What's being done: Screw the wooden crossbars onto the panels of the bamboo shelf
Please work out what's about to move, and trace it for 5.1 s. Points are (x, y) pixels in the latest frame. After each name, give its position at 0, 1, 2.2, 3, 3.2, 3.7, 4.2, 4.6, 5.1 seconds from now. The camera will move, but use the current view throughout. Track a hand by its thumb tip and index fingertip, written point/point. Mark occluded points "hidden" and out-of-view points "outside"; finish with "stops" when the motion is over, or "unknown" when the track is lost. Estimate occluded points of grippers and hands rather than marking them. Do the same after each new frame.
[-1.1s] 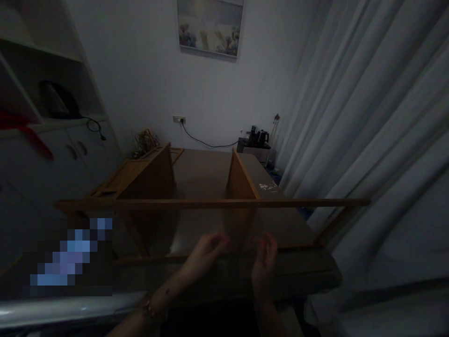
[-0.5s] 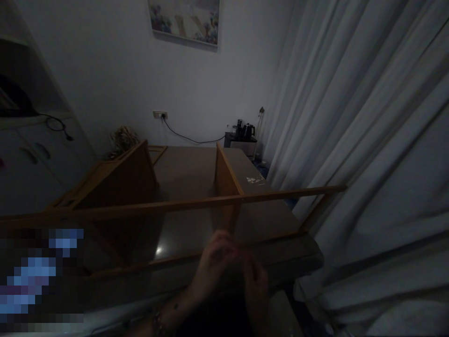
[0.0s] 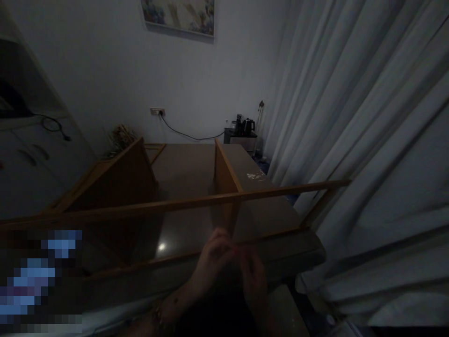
bamboo shelf frame with panels: (191, 201) (194, 213) (194, 213) (195, 211) stops
left hand: (237, 251)/(235, 253) (229, 243)/(226, 244) (230, 243)/(227, 238) stops
right hand: (242, 251)/(235, 255) (237, 256)/(236, 261) (228, 252)/(227, 252) (235, 254)/(231, 257) (233, 252)/(231, 255) (233, 251)/(229, 250) (230, 251)/(235, 242) (231, 251)/(237, 241) (234, 251)/(233, 255)

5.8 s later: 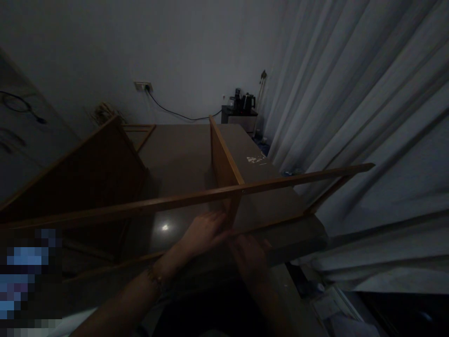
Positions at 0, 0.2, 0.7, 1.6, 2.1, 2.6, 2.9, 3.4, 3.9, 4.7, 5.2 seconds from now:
left hand: (232, 230)/(226, 225) (233, 230)/(226, 225) (232, 231)/(226, 226) (244, 237)/(223, 174) (254, 188)/(246, 191) (251, 186)/(246, 192) (252, 186)/(246, 192) (252, 185)/(246, 193) (252, 185)/(247, 192) (253, 182)/(246, 194) (253, 186)/(247, 194)
right hand: (234, 240)/(231, 243) (233, 238)/(231, 242) (231, 238)/(230, 239) (230, 238)/(234, 232) (230, 238)/(234, 232) (233, 239)/(235, 233) (234, 238)/(235, 232) (233, 238)/(235, 231) (237, 240)/(245, 225) (243, 264)/(240, 261) (240, 255)/(239, 245)

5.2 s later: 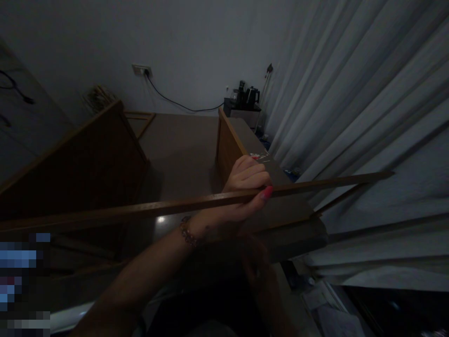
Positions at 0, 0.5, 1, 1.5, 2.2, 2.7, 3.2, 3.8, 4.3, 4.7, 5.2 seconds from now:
right hand: (245, 255)/(243, 243) (246, 264)/(238, 262) (241, 271)/(232, 265) (242, 270)/(233, 264) (245, 269)/(239, 257) (248, 266)/(241, 261) (251, 267)/(242, 260) (242, 262)/(242, 250) (238, 265)/(233, 263) (237, 272)/(229, 258) (237, 267)/(230, 263)

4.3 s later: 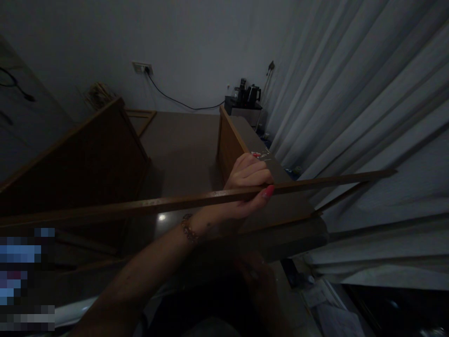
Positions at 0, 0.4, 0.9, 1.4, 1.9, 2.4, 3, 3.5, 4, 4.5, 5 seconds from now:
right hand: (239, 262)/(234, 260) (238, 269)/(229, 255) (237, 264)/(230, 260) (236, 262)/(226, 253) (241, 264)/(230, 258) (241, 265)/(230, 258) (243, 266)/(235, 259) (240, 262)/(244, 263) (246, 260)/(245, 262) (247, 261)/(236, 252) (237, 265)/(234, 261)

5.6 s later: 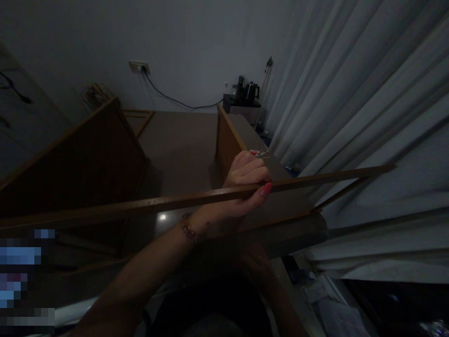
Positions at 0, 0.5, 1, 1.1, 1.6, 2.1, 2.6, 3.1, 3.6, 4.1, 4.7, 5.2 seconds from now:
right hand: (236, 262)/(234, 261) (242, 262)/(235, 259) (235, 259)/(232, 259) (234, 258)/(232, 258) (239, 256)/(233, 257) (250, 252)/(240, 247) (245, 255)/(239, 255) (243, 256)/(242, 253) (244, 254)/(245, 254) (242, 253)/(242, 253) (244, 255)/(244, 256) (245, 254)/(242, 255)

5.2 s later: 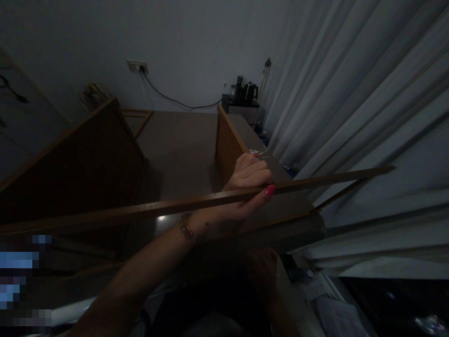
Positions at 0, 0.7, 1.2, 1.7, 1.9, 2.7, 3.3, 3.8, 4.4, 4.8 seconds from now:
right hand: (246, 255)/(242, 256) (243, 258)/(243, 262) (243, 257)/(243, 252) (242, 258)/(235, 253) (242, 255)/(237, 253) (243, 258)/(233, 250) (243, 258)/(237, 255) stops

